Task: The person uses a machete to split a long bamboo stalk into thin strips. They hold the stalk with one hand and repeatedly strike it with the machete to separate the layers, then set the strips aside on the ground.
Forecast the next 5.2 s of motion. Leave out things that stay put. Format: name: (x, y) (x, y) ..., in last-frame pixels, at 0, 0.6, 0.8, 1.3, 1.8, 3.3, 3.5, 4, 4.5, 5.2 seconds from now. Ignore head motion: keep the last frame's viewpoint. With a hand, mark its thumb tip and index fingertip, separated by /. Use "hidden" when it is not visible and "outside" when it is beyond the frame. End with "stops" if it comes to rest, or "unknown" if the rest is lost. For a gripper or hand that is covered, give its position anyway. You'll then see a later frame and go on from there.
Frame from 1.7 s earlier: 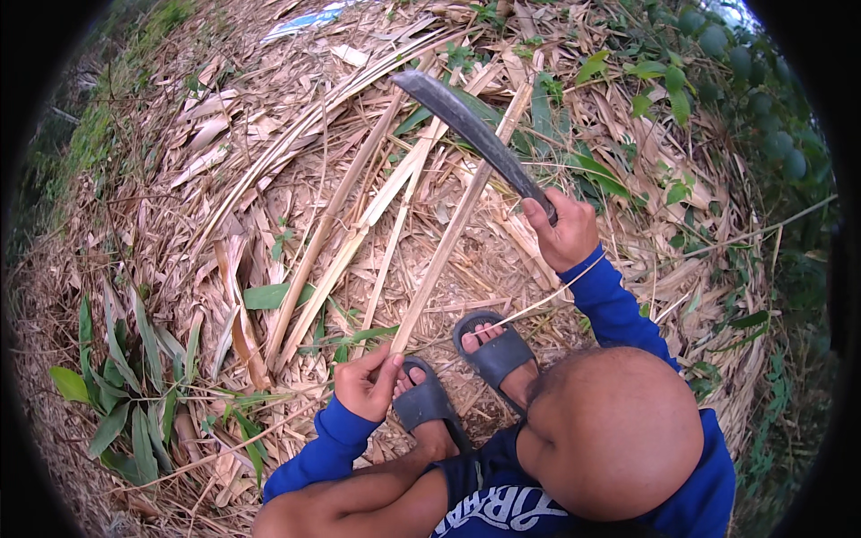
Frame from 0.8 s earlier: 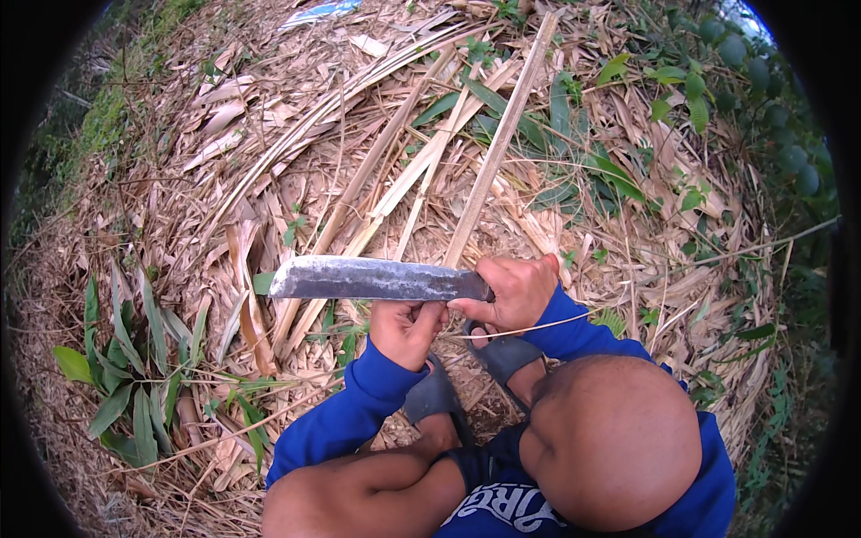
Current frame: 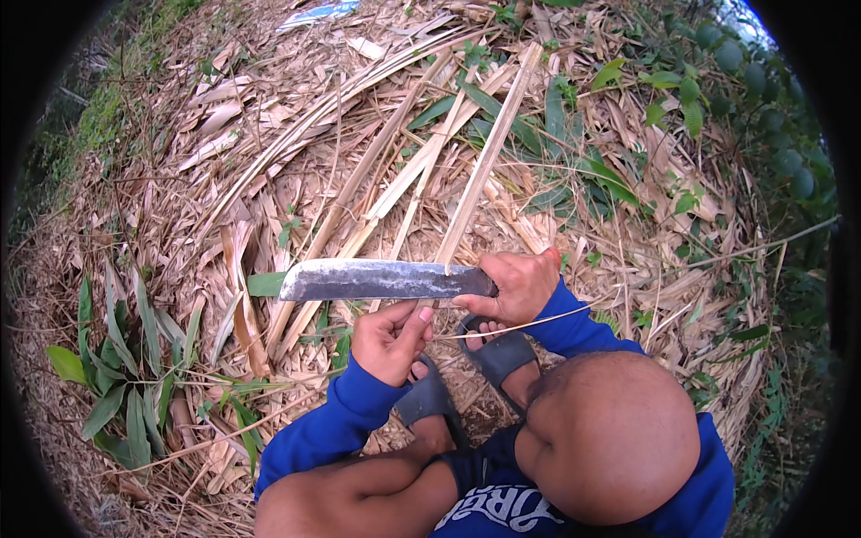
machete: (414, 280) (589, 115) (496, 161) (436, 229) (444, 243) (453, 216) (455, 212) (482, 193) (494, 204) (456, 203)
long flat bamboo strip: (470, 202) (463, 277) (449, 238) (478, 235) (479, 238) (417, 276) (443, 281) (446, 291) (417, 310) (413, 275)
left hand: (426, 310)/(435, 318) (383, 394)/(392, 389) (387, 358)/(395, 367) (399, 366)/(411, 358) (397, 374)/(407, 371) (354, 408)/(362, 412) (364, 417)/(374, 410) (358, 428)/(371, 421) (334, 435)/(345, 431) (347, 412)/(354, 414)
right hand: (459, 298)/(496, 277) (600, 167)/(605, 184) (531, 222)/(547, 233) (484, 270)/(519, 263) (493, 273)/(534, 259) (514, 260)/(543, 249) (505, 257)/(540, 244) (538, 233)/(570, 226) (545, 222)/(572, 217) (512, 256)/(539, 253)

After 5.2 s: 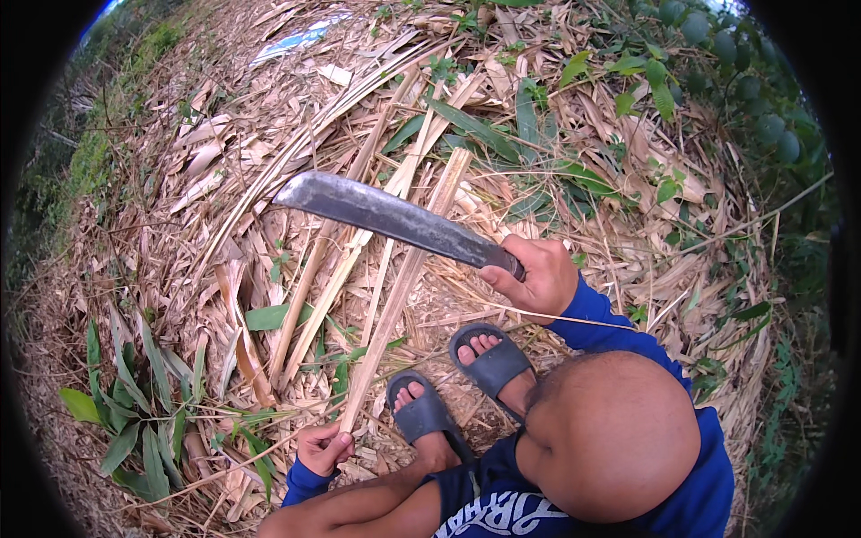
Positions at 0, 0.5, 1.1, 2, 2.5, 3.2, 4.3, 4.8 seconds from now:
machete: (420, 229) (413, 244) (532, 120) (597, 134) (566, 103) (529, 139) (564, 140) (368, 322)
long flat bamboo strip: (397, 299) (422, 307) (403, 291) (479, 269) (455, 286) (386, 239) (451, 220) (433, 217)
left hand: (346, 435)/(354, 436) (356, 444)/(363, 437) (361, 426)/(370, 417) (405, 396)/(417, 386) (380, 417)/(389, 401) (349, 371)/(353, 350) (396, 353)/(395, 330) (409, 347)/(411, 327)
right hand: (479, 275)/(509, 267) (468, 282)/(507, 265) (546, 198)/(538, 231) (552, 150)/(551, 166) (528, 164)/(540, 179) (521, 194)/(526, 193) (555, 183)/(517, 203) (419, 344)/(442, 317)

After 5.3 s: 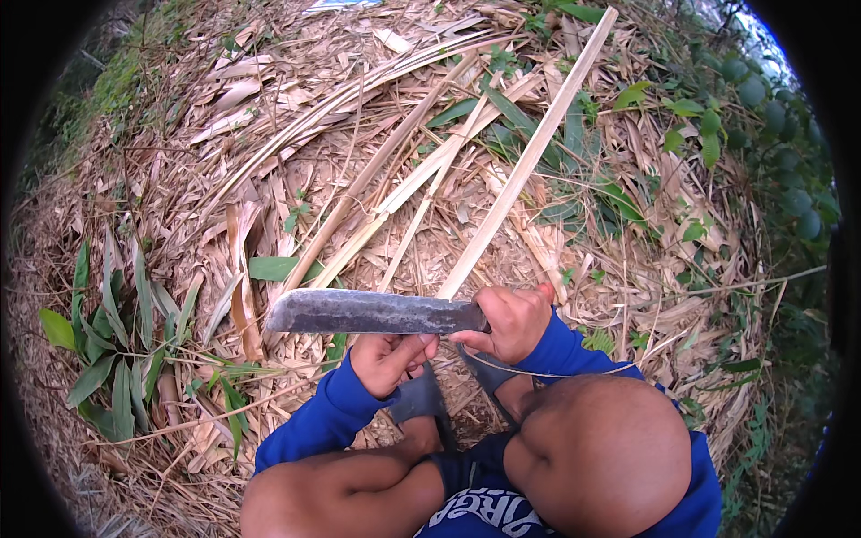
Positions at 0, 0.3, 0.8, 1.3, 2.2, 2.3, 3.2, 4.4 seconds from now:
machete: (401, 315) (405, 311) (468, 241) (589, 169) (402, 295) (404, 292) (565, 157) (587, 119)
long flat bamboo strip: (500, 208) (502, 212) (492, 226) (404, 224) (507, 201) (507, 200) (444, 211) (470, 215)
left hand: (427, 329)/(432, 350) (427, 335)/(436, 348) (384, 377)/(398, 348) (341, 369)/(351, 343) (439, 324)/(444, 344) (438, 326)/(443, 344) (370, 358)/(379, 324) (373, 366)/(389, 337)
right hand: (453, 337)/(491, 312) (458, 335)/(497, 310) (507, 289)/(538, 284) (596, 225)/(601, 239) (454, 326)/(491, 303) (455, 323)/(492, 300) (574, 217)/(581, 233) (591, 167)/(591, 190)

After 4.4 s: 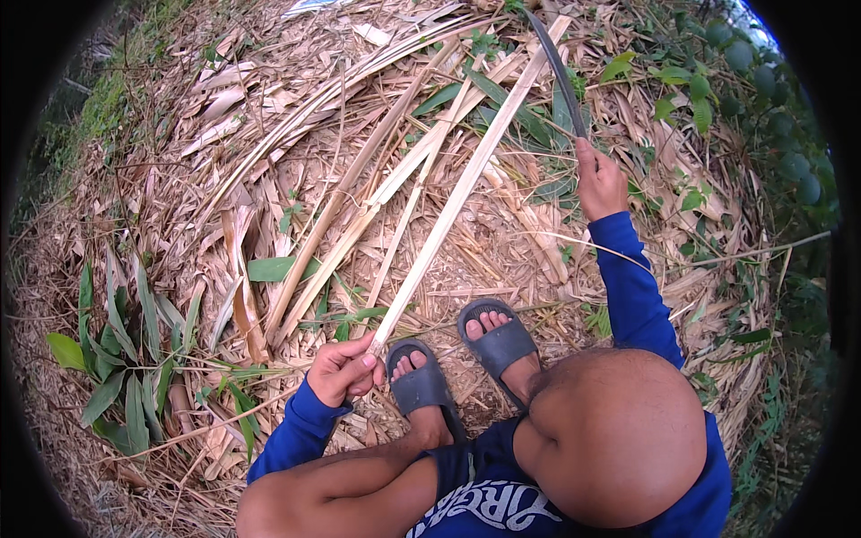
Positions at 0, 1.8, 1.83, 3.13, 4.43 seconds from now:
machete: (569, 91) (540, 234) (533, 211) (400, 228) (463, 167)
long flat bamboo strip: (457, 198) (379, 221) (380, 222) (449, 208) (435, 225)
left hand: (371, 358)/(385, 327) (343, 278)/(384, 270) (345, 279)/(384, 271) (399, 325)/(410, 303) (362, 392)/(368, 380)
right hand: (578, 140)/(581, 164) (568, 244)/(553, 290) (567, 242)/(548, 284) (456, 267)/(484, 255) (514, 196)/(534, 196)

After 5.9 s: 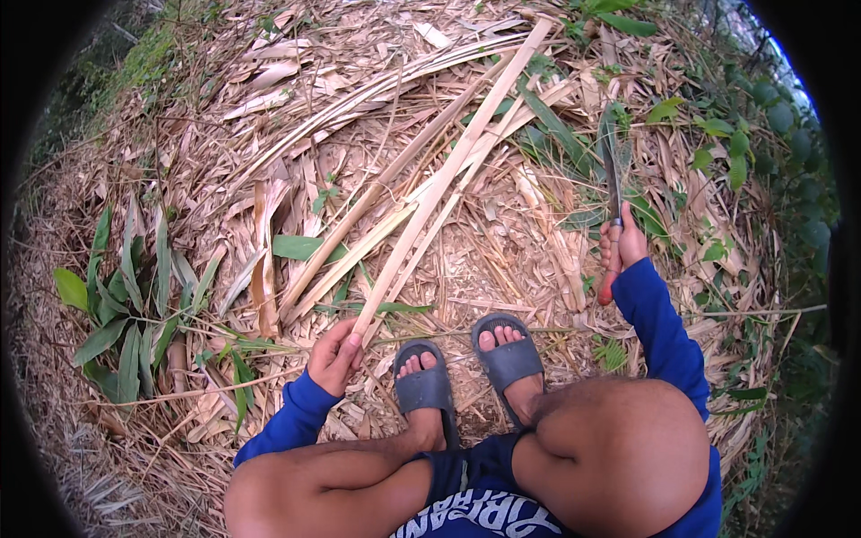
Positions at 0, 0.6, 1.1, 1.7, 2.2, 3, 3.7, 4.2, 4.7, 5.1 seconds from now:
machete: (613, 195) (402, 290) (402, 293) (399, 302) (421, 255) (400, 308) (415, 269) (446, 231) (448, 260) (486, 214)
long flat bamboo strip: (433, 198) (487, 190) (497, 204) (497, 212) (498, 205) (506, 211) (502, 209) (510, 210) (518, 202) (523, 203)
left hand: (356, 336)/(372, 327) (413, 307)/(429, 272) (446, 334)/(436, 274) (456, 333)/(441, 268) (465, 326)/(458, 288) (465, 342)/(450, 265) (467, 330)/(454, 287) (453, 333)/(450, 300) (416, 334)/(426, 315) (401, 353)/(411, 334)
right hand: (629, 198)/(608, 226) (459, 324)/(491, 299) (457, 328)/(493, 305) (460, 331)/(491, 308) (468, 312)/(503, 293) (463, 336)/(491, 310) (469, 314)/(500, 296) (488, 295)/(518, 279) (502, 289)/(534, 275) (536, 258)/(566, 249)

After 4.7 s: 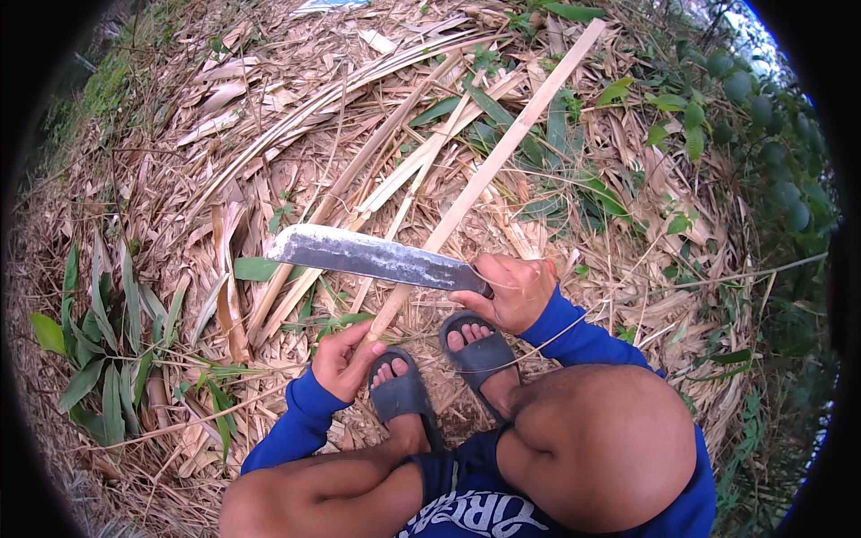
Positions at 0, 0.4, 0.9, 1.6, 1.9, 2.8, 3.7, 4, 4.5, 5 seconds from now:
machete: (401, 265) (434, 215) (495, 153) (545, 128) (649, 121) (532, 134) (545, 148) (573, 164) (582, 107) (378, 268)
long flat bamboo strip: (467, 199) (473, 199) (457, 216) (449, 237) (383, 214) (117, 234) (362, 233) (437, 225) (450, 201) (446, 205)
left hand: (379, 342)/(386, 322) (367, 363)/(375, 342) (343, 388)/(351, 366) (320, 425)/(330, 404) (312, 408)/(330, 390) (53, 188)/(59, 168) (354, 240)/(362, 222) (368, 256)/(368, 213) (409, 242)/(416, 216) (408, 286)/(418, 290)
right hand: (459, 288)/(490, 270) (489, 252)/(520, 240) (548, 200)/(564, 200) (589, 177)/(596, 184) (645, 144)/(640, 173) (503, 220)/(494, 193) (471, 232)/(472, 182) (503, 202)/(505, 171) (556, 189)/(542, 162) (426, 296)/(463, 277)

